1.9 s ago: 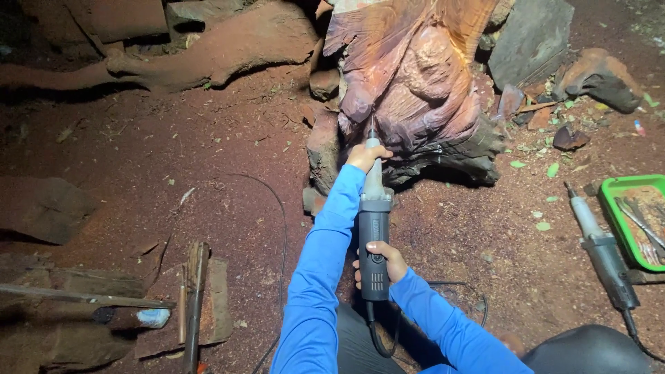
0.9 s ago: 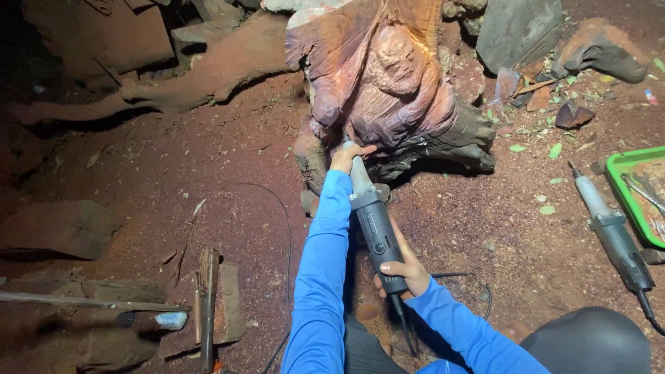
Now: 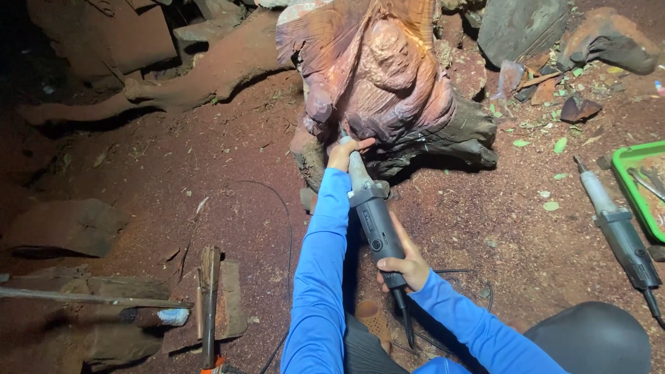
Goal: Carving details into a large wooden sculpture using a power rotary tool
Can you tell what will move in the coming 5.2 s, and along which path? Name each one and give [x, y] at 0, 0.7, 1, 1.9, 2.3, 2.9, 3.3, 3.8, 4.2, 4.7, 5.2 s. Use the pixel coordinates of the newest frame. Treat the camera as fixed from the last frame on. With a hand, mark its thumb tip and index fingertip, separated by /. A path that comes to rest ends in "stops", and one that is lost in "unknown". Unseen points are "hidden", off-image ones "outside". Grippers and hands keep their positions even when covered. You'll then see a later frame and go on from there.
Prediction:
right hand: [378, 266]/[389, 213] [378, 271]/[389, 215] [378, 273]/[389, 216] [378, 277]/[390, 218] [376, 283]/[392, 225] [367, 267]/[385, 214] [372, 270]/[389, 213] [374, 273]/[389, 215] [375, 273]/[390, 216] [366, 275]/[385, 220] [360, 269]/[382, 214]

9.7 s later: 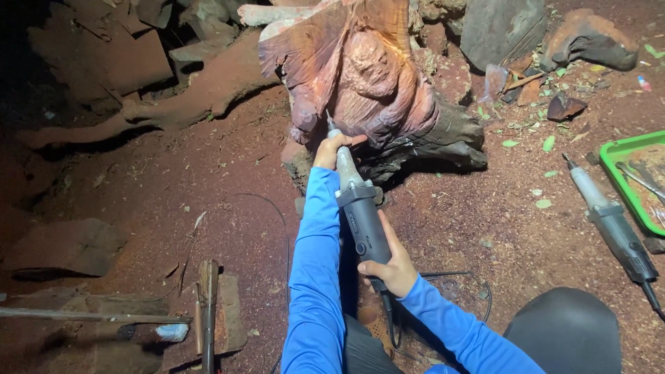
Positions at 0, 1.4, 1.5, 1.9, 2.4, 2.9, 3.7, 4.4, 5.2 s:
gray corded rotary grinder: [356, 202] [357, 197] [357, 198] [360, 199] [362, 200] [364, 202] [363, 199] [364, 201] [408, 146]
left hand: [349, 141]/[356, 142] [356, 135]/[357, 139] [352, 136]/[355, 136] [353, 140]/[355, 143] [350, 142]/[354, 143] [347, 144]/[355, 138] [351, 141]/[355, 142] [347, 141]/[351, 140] [358, 108]/[359, 117]
right hand: [357, 268]/[378, 210] [360, 266]/[376, 207] [361, 267]/[376, 208] [364, 271]/[378, 210] [367, 271]/[380, 208] [374, 272]/[384, 210] [372, 268]/[383, 208] [373, 268]/[382, 207] [457, 198]/[433, 144]

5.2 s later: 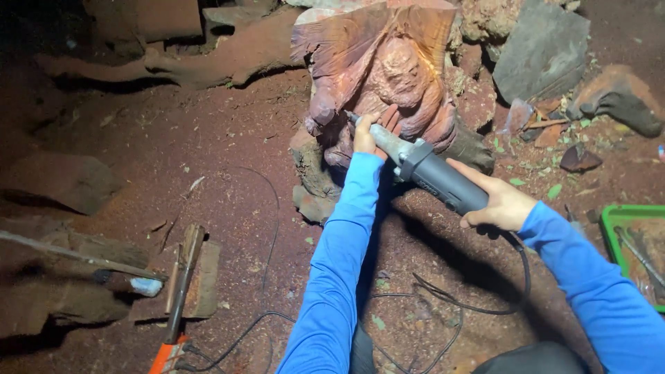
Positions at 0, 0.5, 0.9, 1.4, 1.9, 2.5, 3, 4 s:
gray corded rotary grinder: [420, 164] [433, 157] [433, 159] [437, 160] stops
left hand: [379, 112]/[377, 121] [387, 110]/[385, 112] [389, 113]/[394, 106] [397, 110]/[398, 109] [397, 111]/[398, 111] [397, 112]/[397, 113] [399, 111]/[398, 115] [398, 117]/[406, 113]
right hand: [456, 229]/[446, 168] [477, 210]/[460, 154] [478, 211]/[462, 157] [478, 216]/[465, 160] [480, 220]/[465, 161] [482, 213]/[466, 158] [479, 224]/[465, 163] [493, 217]/[470, 155]

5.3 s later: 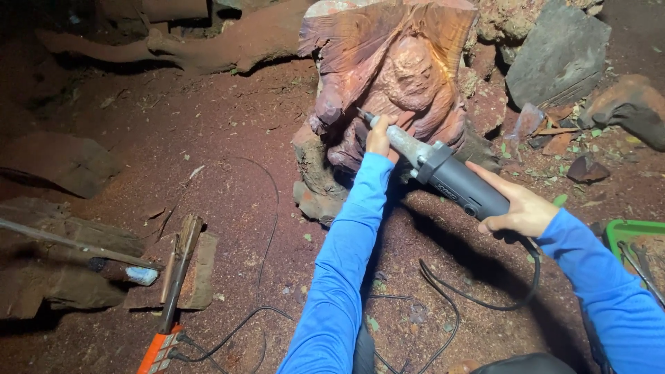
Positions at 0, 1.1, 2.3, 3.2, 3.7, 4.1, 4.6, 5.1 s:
gray corded rotary grinder: [437, 166] [438, 168] [440, 170] [440, 168] [440, 167] [441, 168] [442, 170] [441, 192]
left hand: [395, 118]/[398, 120] [399, 119]/[407, 113] [402, 122]/[408, 117] [400, 122]/[407, 116] [398, 121]/[406, 116] [400, 122]/[406, 117] [401, 122]/[408, 116] [425, 126]/[425, 124]
right hand: [482, 231]/[467, 164] [479, 233]/[469, 168] [481, 235]/[471, 171] [484, 232]/[470, 167] [483, 231]/[470, 164] [482, 233]/[470, 166] [481, 233]/[471, 166] [461, 266]/[473, 198]

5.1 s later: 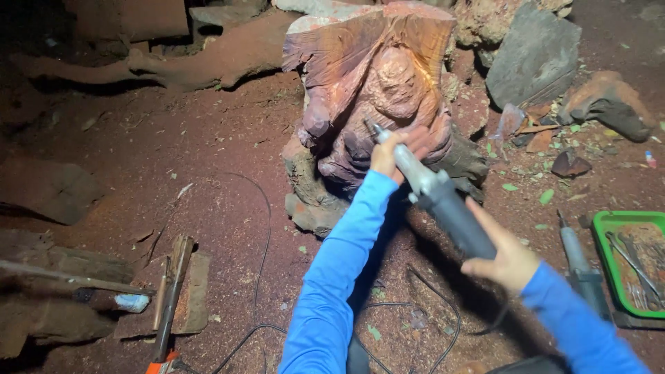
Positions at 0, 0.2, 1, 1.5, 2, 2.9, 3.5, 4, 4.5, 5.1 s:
gray corded rotary grinder: [436, 194] [442, 245] [354, 288] [371, 263] [364, 230] [360, 229] stops
left hand: [416, 129]/[416, 127] [439, 172]/[437, 169] [343, 226]/[340, 226] [367, 195]/[363, 198] [362, 167]/[354, 166] [356, 169]/[354, 162] [354, 169]/[352, 161] [351, 169]/[351, 159] [353, 168]/[351, 161] [350, 163]/[350, 155]
right hand: [462, 266]/[469, 198] [454, 325]/[454, 269] outside/[403, 359] [395, 339]/[391, 283] [368, 311]/[386, 248] [364, 306]/[380, 242] [364, 308]/[381, 244] [362, 310]/[379, 247] [366, 303]/[381, 242] [363, 303]/[380, 239]

